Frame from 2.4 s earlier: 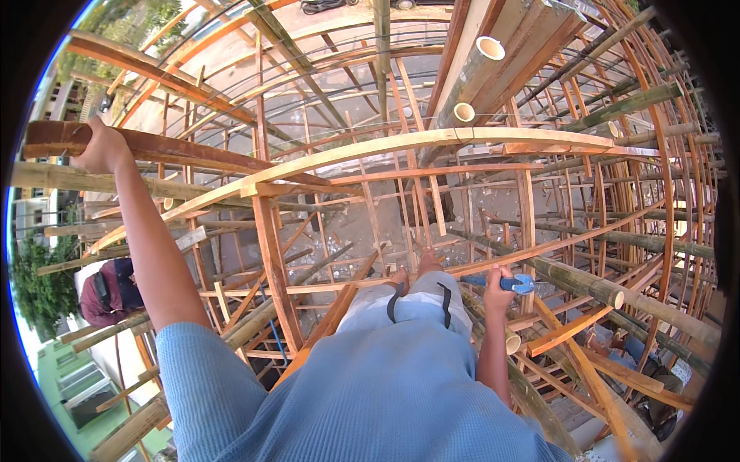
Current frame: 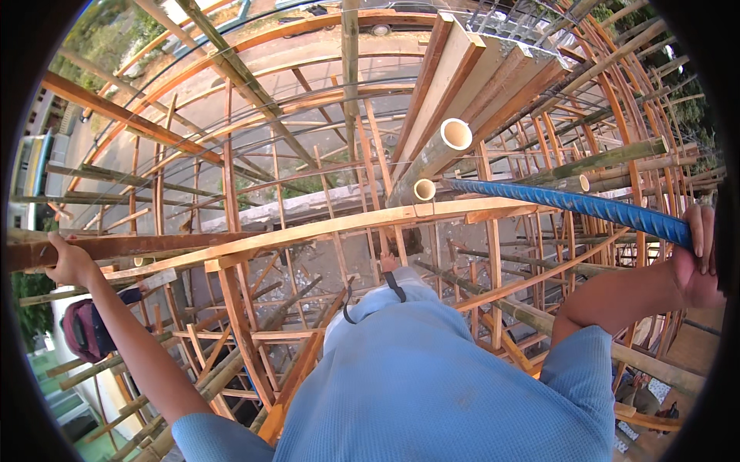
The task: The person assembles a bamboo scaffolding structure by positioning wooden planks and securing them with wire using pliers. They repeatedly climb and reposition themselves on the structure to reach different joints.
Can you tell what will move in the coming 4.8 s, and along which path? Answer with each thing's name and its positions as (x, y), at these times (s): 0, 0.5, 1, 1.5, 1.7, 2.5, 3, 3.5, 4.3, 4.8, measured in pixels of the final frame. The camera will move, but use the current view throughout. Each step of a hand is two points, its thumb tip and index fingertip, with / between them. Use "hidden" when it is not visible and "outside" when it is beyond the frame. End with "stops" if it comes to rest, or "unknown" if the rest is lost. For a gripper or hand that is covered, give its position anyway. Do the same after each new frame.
blue rebar crowbar: (584, 204) (511, 176) (514, 169) (504, 127) (503, 121) (498, 127) (498, 127) hidden hidden hidden
left hand: (53, 230)/(55, 243) (50, 244)/(53, 251) (47, 251)/(52, 254) (49, 242)/(56, 248) (50, 241)/(56, 248) (52, 240)/(50, 264) (319, 351)/(319, 347) (371, 419)/(377, 419) outside outside

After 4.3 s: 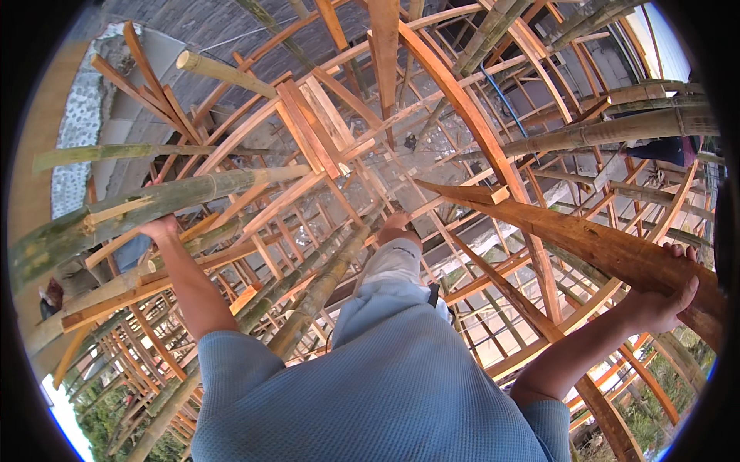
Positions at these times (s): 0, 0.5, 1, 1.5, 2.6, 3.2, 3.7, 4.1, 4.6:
left hand: (131, 208)/(147, 181) (137, 215)/(152, 191) (145, 218)/(160, 195) (278, 133)/(278, 131) (201, 62)/(199, 64) unknown
right hand: (693, 280)/(690, 248) (687, 284)/(684, 252) (631, 282)/(639, 276) outside outside/(482, 11) outside/(503, 33) outside (463, 11)/(484, 44) outside/(455, 17)

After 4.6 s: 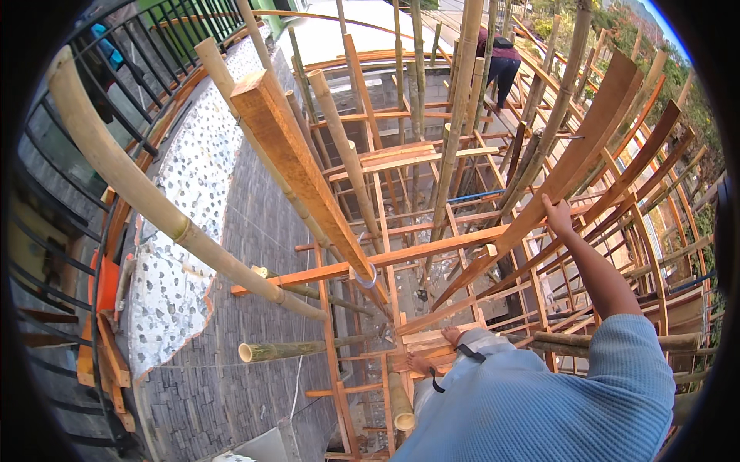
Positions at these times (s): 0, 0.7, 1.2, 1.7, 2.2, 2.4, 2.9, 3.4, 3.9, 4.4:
green-handled pliers: hidden hidden (503, 297) (555, 331) (603, 381) (635, 380) (658, 368) (652, 367) stops
left hand: (138, 444)/(145, 452) (229, 452)/(246, 460) (498, 313)/(494, 323) (534, 264)/(529, 269) (662, 146)/(649, 123) (671, 142)/(651, 104) (660, 131)/(647, 110) (661, 131)/(648, 111) (653, 248)/(654, 246) (647, 269)/(647, 262)
right hand: (543, 196)/(546, 198) (529, 251)/(532, 245) (500, 291)/(482, 294) (562, 328)/(561, 325) (613, 381)/(610, 383) (648, 374)/(648, 376) (656, 369)/(656, 365) (650, 367)/(651, 363) (640, 374)/(647, 370) (647, 366)/(651, 366)

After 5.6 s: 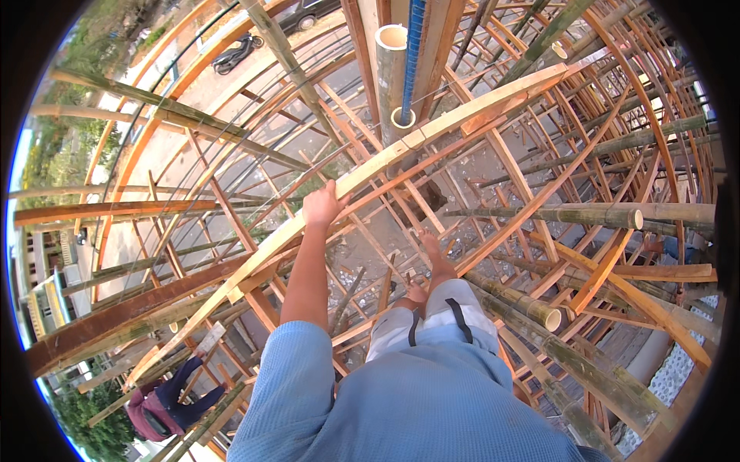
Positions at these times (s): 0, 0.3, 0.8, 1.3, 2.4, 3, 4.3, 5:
green-handled pliers: (520, 304) (500, 298) (444, 173) (445, 170) (444, 176) (439, 177) (451, 164) (449, 174)
left hand: (350, 196)/(330, 192) (346, 197)/(325, 194) (343, 202)/(321, 200) (342, 204)/(322, 200) (341, 205)/(320, 203) (343, 202)/(323, 201) (342, 205)/(320, 201) (340, 208)/(320, 203)
right hand: (496, 381)/(492, 381) (500, 309)/(499, 303) (455, 191)/(449, 178) (456, 191)/(454, 167) (447, 198)/(452, 168) (441, 202)/(444, 171) (472, 169)/(458, 177) (462, 178)/(450, 178)

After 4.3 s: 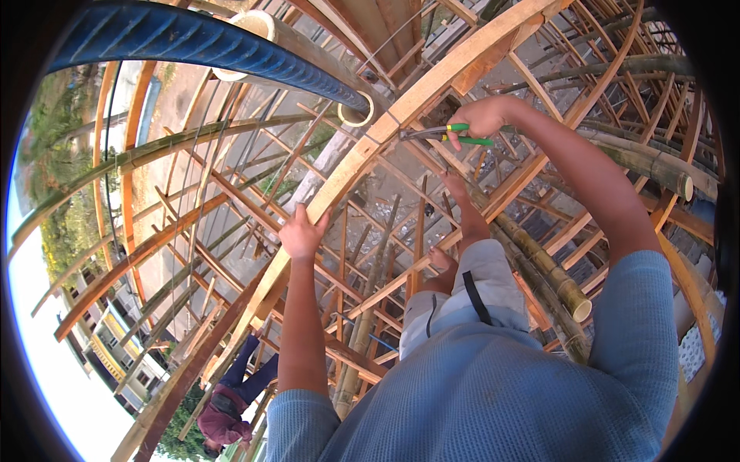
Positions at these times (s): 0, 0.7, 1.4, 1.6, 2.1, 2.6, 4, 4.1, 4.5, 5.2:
green-handled pliers: (449, 133) (450, 145) (461, 183) (458, 206) (446, 167) (442, 144) (441, 152) (444, 147) (387, 253) (452, 166)
left hand: (328, 210)/(303, 213) (327, 213)/(304, 216) (349, 213)/(335, 197) (429, 187)/(435, 190) (392, 160)/(398, 167) (319, 164)/(315, 158) (323, 168)/(326, 172) (324, 167)/(326, 172) (323, 167)/(326, 171) (341, 156)/(337, 165)
right hand: (479, 137)/(461, 149) (467, 148)/(452, 149) (463, 195)/(449, 188) (468, 226)/(456, 221) (478, 194)/(454, 181) (468, 168)/(454, 143) (465, 180)/(451, 151) (467, 173)/(453, 145) (418, 225)/(401, 220) (489, 194)/(465, 185)

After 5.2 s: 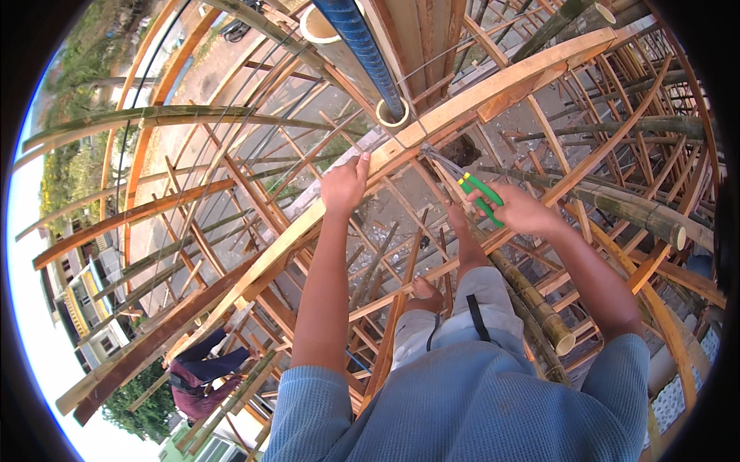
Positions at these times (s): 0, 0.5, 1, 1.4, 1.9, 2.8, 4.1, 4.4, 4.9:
green-handled pliers: (465, 181) (458, 75) hidden hidden hidden (461, 53) (489, 125) (489, 136) (463, 85)
left hand: (365, 155)/(357, 164) (375, 153)/(366, 172) (379, 153)/(370, 174) (379, 152)/(370, 176) (379, 152)/(370, 175) (377, 146)/(372, 174) (380, 150)/(372, 175) (376, 147)/(370, 174) (376, 150)/(366, 175)
right hand: (495, 212)/(474, 201) (489, 49)/(477, 69) (468, 29)/(463, 46) (455, 37)/(454, 43) (457, 47)/(455, 38) (473, 50)/(469, 40) (519, 151)/(513, 139) (503, 167)/(501, 158) (493, 86)/(492, 77)

